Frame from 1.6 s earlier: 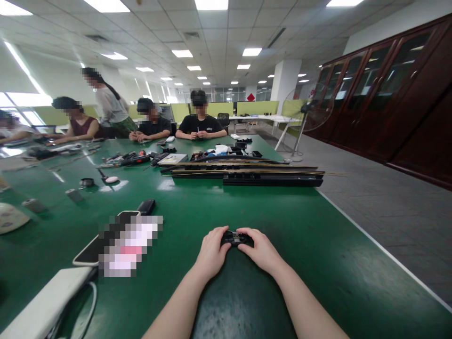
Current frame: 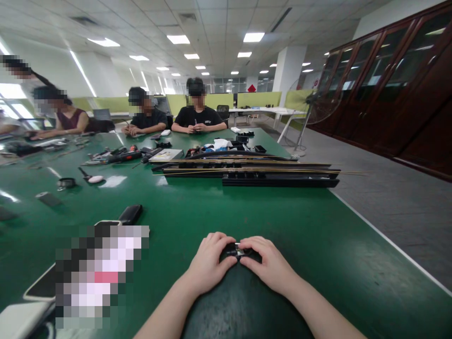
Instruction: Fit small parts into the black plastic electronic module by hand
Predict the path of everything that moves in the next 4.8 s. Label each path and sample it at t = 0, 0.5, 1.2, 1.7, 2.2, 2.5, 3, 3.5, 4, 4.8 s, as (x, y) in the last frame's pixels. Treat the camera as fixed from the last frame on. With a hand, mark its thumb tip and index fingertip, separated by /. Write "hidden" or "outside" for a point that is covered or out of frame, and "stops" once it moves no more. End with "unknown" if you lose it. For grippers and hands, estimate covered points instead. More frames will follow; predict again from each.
small green circuit board: (239, 250) (238, 248) (246, 240) (254, 230) (260, 228) (262, 228) (262, 228) (257, 229) (241, 243) (239, 245)
left hand: (235, 258)/(237, 244) (235, 257)/(235, 240) (234, 259)/(235, 242) (233, 256)/(235, 238) (233, 257)/(234, 236) (232, 256)/(234, 236) (233, 256)/(234, 237) (233, 256)/(234, 237) (233, 258)/(235, 238) (231, 253)/(234, 234)
right hand: (243, 260)/(238, 249) (243, 258)/(239, 248) (249, 244)/(247, 236) (256, 236)/(256, 228) (263, 232)/(262, 224) (265, 231)/(264, 224) (265, 230)/(263, 223) (258, 234)/(259, 226) (246, 251)/(241, 242) (247, 256)/(242, 235)

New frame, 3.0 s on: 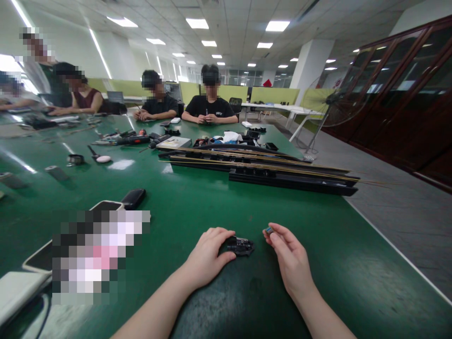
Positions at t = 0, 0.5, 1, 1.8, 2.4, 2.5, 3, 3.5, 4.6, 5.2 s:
small green circuit board: (268, 231) (263, 231) (244, 243) (242, 245) (242, 245) (242, 244) (242, 244) (242, 244) (242, 246) (243, 248)
right hand: (272, 233)/(270, 225) (264, 237)/(265, 227) (248, 253)/(244, 242) (249, 258)/(246, 235) (250, 253)/(246, 237) (249, 253)/(247, 236) (251, 250)/(247, 235) (251, 250)/(246, 236) (248, 256)/(243, 241) (246, 259)/(243, 250)

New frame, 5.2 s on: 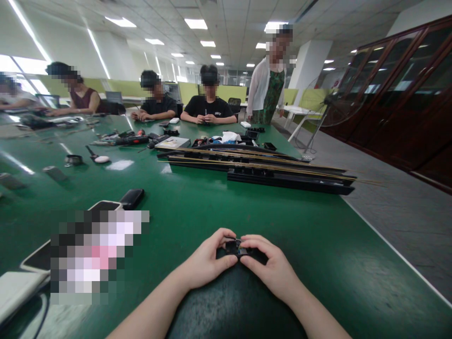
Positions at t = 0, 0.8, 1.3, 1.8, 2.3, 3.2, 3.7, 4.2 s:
small green circuit board: (241, 247) (255, 236) (265, 230) (272, 227) (278, 226) (243, 241) (238, 245) (238, 245)
right hand: (243, 257)/(240, 248) (256, 240)/(257, 234) (269, 232)/(268, 228) (276, 227)/(275, 223) (283, 225)/(280, 221) (249, 252)/(246, 240) (243, 257)/(236, 246) (242, 258)/(236, 247)

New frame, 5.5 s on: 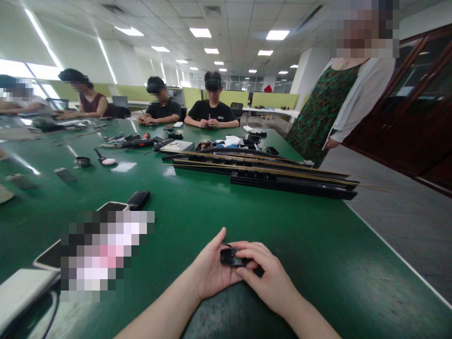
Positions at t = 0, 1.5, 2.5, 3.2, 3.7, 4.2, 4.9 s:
small green circuit board: (236, 256) (258, 237) hidden (266, 233) (265, 233) (248, 247) (236, 257)
right hand: (240, 269)/(235, 258) (260, 242)/(259, 236) unknown

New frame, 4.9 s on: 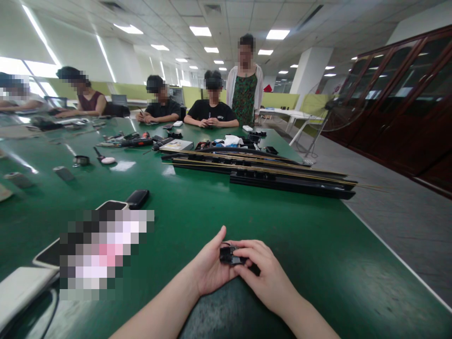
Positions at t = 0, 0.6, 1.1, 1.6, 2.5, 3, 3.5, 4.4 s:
small green circuit board: (235, 255) (235, 256) (237, 251) (236, 251) (236, 250) (238, 251) (239, 253) (250, 241)
left hand: (228, 227)/(243, 246) (227, 226)/(247, 243) (222, 224)/(245, 235) stops
right hand: (239, 268)/(231, 257) (243, 268)/(235, 243) (243, 262)/(240, 242) (244, 262)/(240, 241) (243, 262)/(241, 242) (242, 263)/(237, 251) (242, 264)/(237, 254) (252, 247)/(252, 239)

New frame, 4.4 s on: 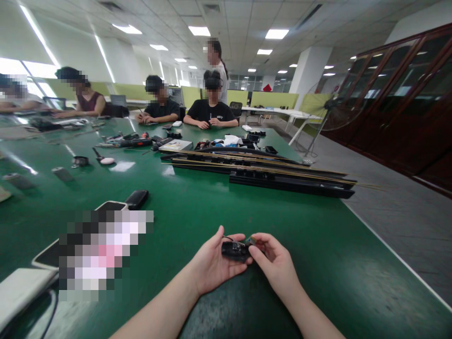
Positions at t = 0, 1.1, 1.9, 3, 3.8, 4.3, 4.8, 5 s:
small green circuit board: (249, 241) (258, 235) (258, 235) (258, 234) (241, 246) (237, 252) stops
right hand: (251, 247)/(252, 239) (260, 238)/(259, 231) (261, 237)/(261, 232) (260, 237)/(260, 231) (245, 255)/(243, 245) (241, 265)/(236, 246) (244, 265)/(240, 243) (244, 260)/(240, 241)

